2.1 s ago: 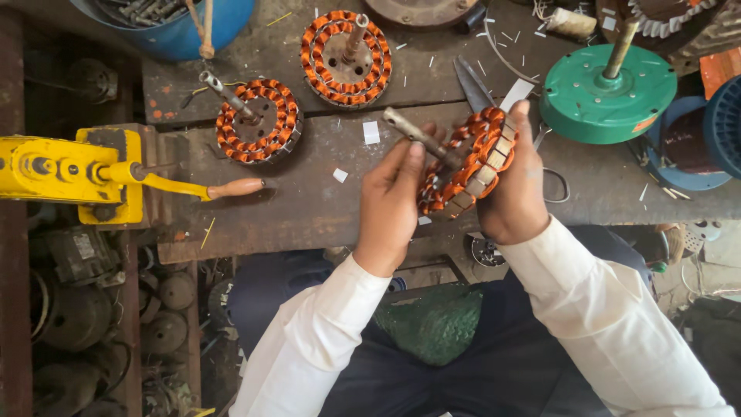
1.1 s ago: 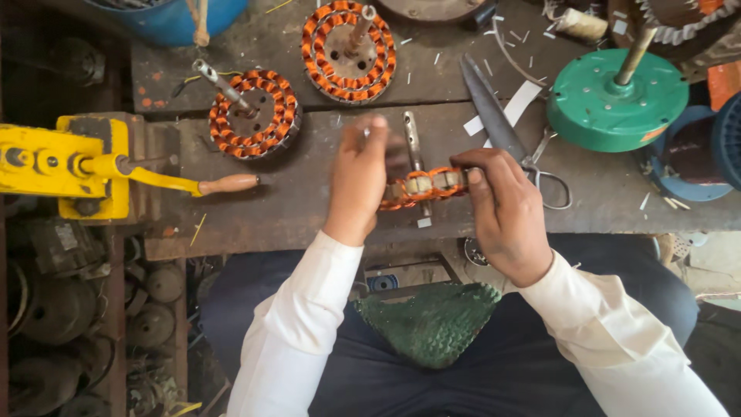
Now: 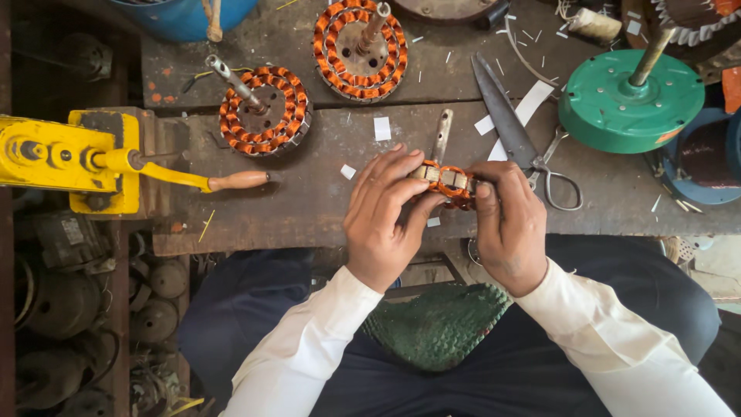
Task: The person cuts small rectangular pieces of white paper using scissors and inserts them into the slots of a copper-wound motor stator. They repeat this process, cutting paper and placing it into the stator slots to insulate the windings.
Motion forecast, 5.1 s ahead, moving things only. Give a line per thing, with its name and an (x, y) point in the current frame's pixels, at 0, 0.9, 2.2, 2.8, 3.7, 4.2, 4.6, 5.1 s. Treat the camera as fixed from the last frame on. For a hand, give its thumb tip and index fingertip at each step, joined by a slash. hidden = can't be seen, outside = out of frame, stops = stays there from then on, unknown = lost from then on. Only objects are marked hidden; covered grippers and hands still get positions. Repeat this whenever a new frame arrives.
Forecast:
large metal scissors: (520, 142) (520, 142) (520, 142) (525, 162) (733, 138) (627, 172) (524, 211) (472, 241)
long white paper strip: (527, 108) (527, 108) (527, 108) (527, 108) (555, 174) (512, 85) (413, 75) (432, 50)
left hand: (441, 195)/(419, 183) (440, 201)/(426, 186) (428, 189)/(429, 178) (431, 161)/(420, 142) (515, 206)/(517, 195) (446, 144)/(431, 129) (408, 135)/(409, 112) (447, 153)/(434, 99)
right hand: (483, 180)/(474, 173) (484, 183)/(475, 177) (462, 190)/(454, 178) (532, 198)/(550, 182) (673, 207)/(688, 128) (606, 208)/(588, 168) (514, 278)/(483, 204) (465, 313)/(447, 242)

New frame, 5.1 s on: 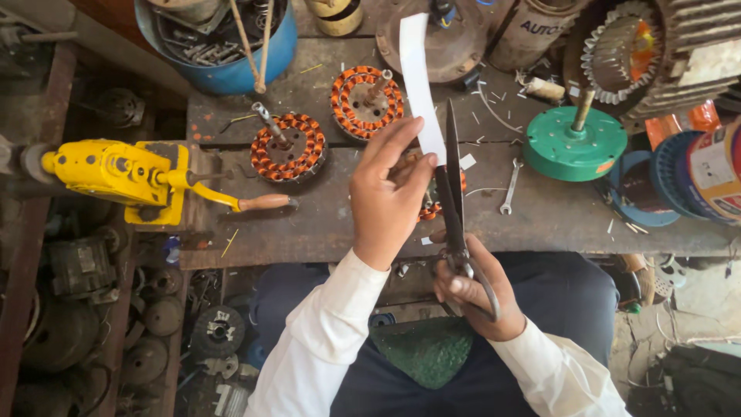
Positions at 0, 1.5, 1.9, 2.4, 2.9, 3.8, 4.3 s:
large metal scissors: (454, 220) (476, 218) (462, 221) (483, 217) (485, 224) (517, 192) (534, 127)
long white paper strip: (419, 90) (458, 118) (436, 133) (464, 169) (470, 170) (479, 188) (477, 148)
left hand: (433, 158)/(422, 120) (462, 187)/(456, 149) (437, 156)/(428, 116) (467, 188)/(458, 137) (469, 190)/(461, 143) (480, 203)/(476, 156) (456, 180)/(436, 179)
right hand: (453, 286)/(435, 239) (456, 266)/(454, 226) (445, 281)/(443, 232) (465, 273)/(461, 248) (455, 269)/(457, 251) (494, 243)/(491, 210) (514, 181)/(509, 130)

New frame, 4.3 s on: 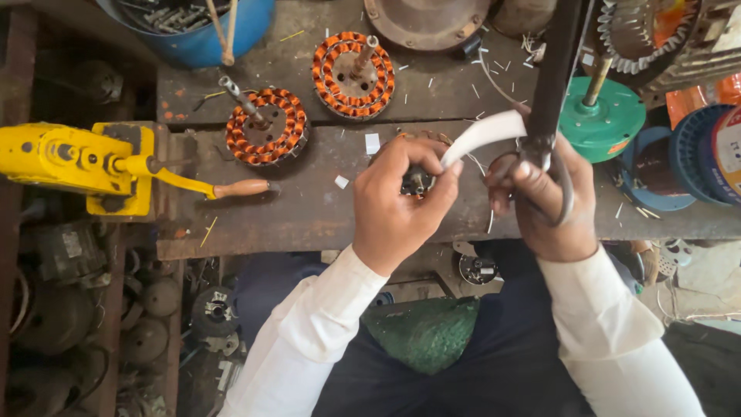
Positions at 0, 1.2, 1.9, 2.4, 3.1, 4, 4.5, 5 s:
large metal scissors: (548, 104) (485, 249) (491, 239) (493, 242) (503, 171) (480, 134) stops
long white paper strip: (480, 132) (492, 143) (513, 156) (513, 159) (483, 101) stops
small cut piece of white paper: hidden hidden hidden hidden (403, 126) (430, 141) (426, 145) (430, 149)
left hand: (456, 168)/(433, 167) (455, 163)/(454, 143) (473, 178)/(472, 161) (479, 180)/(478, 165) (400, 135)/(396, 118) (420, 145)/(420, 133) (419, 150)/(419, 139) (421, 154)/(421, 141)
right hand: (523, 168)/(519, 108) (473, 311)/(458, 261) (469, 300)/(466, 255) (470, 297)/(468, 256) (501, 208)/(526, 188) (439, 148)/(448, 131) (437, 160)/(441, 145) (443, 152)/(446, 142)

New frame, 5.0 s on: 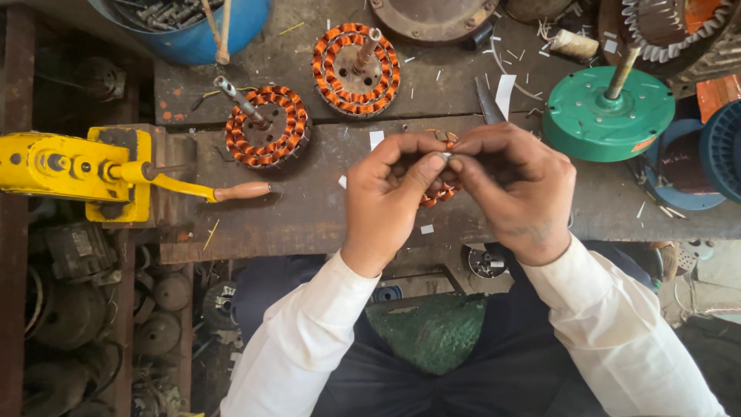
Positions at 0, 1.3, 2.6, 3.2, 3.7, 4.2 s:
small cut piece of white paper: (446, 156) (508, 197) (480, 202) (500, 144) (452, 183) (460, 199)
left hand: (436, 161)/(437, 148) (496, 205)/(485, 172) (468, 199)/(464, 196) (434, 167)/(407, 131) (440, 193)/(432, 166) (434, 208)/(440, 196)
right hand: (460, 160)/(465, 150) (516, 205)/(520, 191) (491, 207)/(498, 196) (501, 149)/(514, 131) (458, 195)/(458, 186) (464, 205)/(470, 201)

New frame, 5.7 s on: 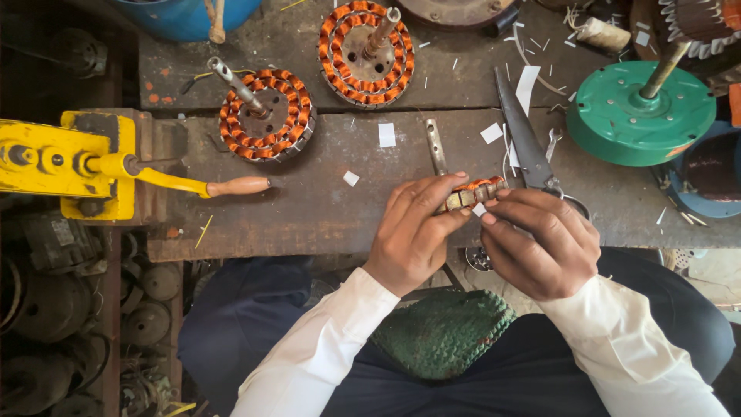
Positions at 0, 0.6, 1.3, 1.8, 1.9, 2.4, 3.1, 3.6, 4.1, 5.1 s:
copper-wound motor stator: (462, 197) (465, 196) (468, 198) (467, 199) (466, 199) (470, 198) (459, 189) (455, 192) (460, 204) (455, 223)
small cut piece of white paper: (479, 210) (476, 210) (480, 209) (481, 211) (481, 211) (483, 209) (470, 198) (466, 200) (472, 208) (475, 236)
left hand: (455, 213)/(457, 209) (451, 212)/(456, 208) (447, 222)/(463, 207) (450, 220)/(464, 209) (451, 220)/(464, 209) (462, 222)/(468, 210) (464, 209)/(440, 188) (462, 204)/(430, 191) (462, 218)/(435, 204) (466, 245)/(454, 228)
right hand: (484, 219)/(491, 217) (485, 217)/(482, 217) (486, 222)/(490, 215) (486, 224)/(488, 215) (486, 225)/(488, 215) (489, 219)/(493, 212) (473, 216)/(491, 176) (472, 209)/(485, 182) (473, 220)/(491, 194) (468, 237)/(493, 228)

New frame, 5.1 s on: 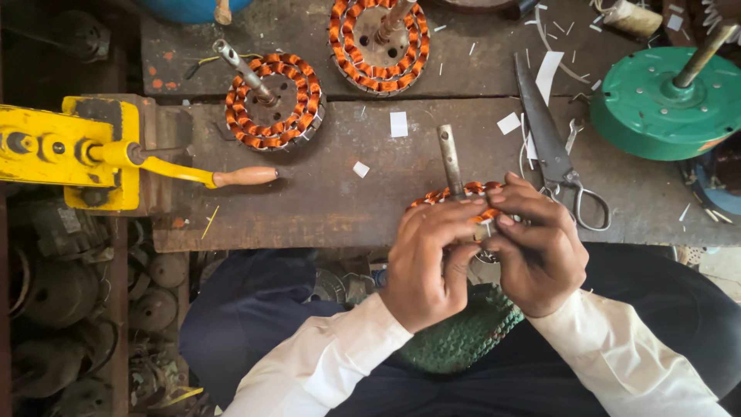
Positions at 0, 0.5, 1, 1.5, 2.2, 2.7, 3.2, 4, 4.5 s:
copper-wound motor stator: (469, 215) (475, 204) (464, 186) (450, 171) (481, 211) stops
large metal scissors: (553, 158) (553, 158) (553, 158) (555, 149) (623, 150) (699, 148) (575, 250) (533, 226) (527, 229)
long white paper strip: (545, 80) (545, 80) (545, 80) (545, 80) (561, 106) (540, 123) (527, 64) (592, 144) (578, 139)
small cut piece of white paper: (489, 229) (484, 204) (471, 183) hidden hidden hidden hidden hidden hidden
left hand: (479, 239)/(467, 221) (467, 219)/(480, 187) (458, 196)/(464, 170) (431, 159)/(419, 118) (548, 208)/(560, 162) (527, 193)/(539, 169) (463, 118)/(431, 70) (517, 162)/(517, 135) (511, 167)/(511, 139)
right hand: (481, 230)/(508, 221) (475, 209)/(501, 189) (484, 196)/(476, 192) (561, 189)/(575, 162) (609, 212)/(646, 157) (660, 210)/(716, 144) (585, 324)/(532, 254) (506, 297)/(507, 235) (503, 299)/(502, 234)

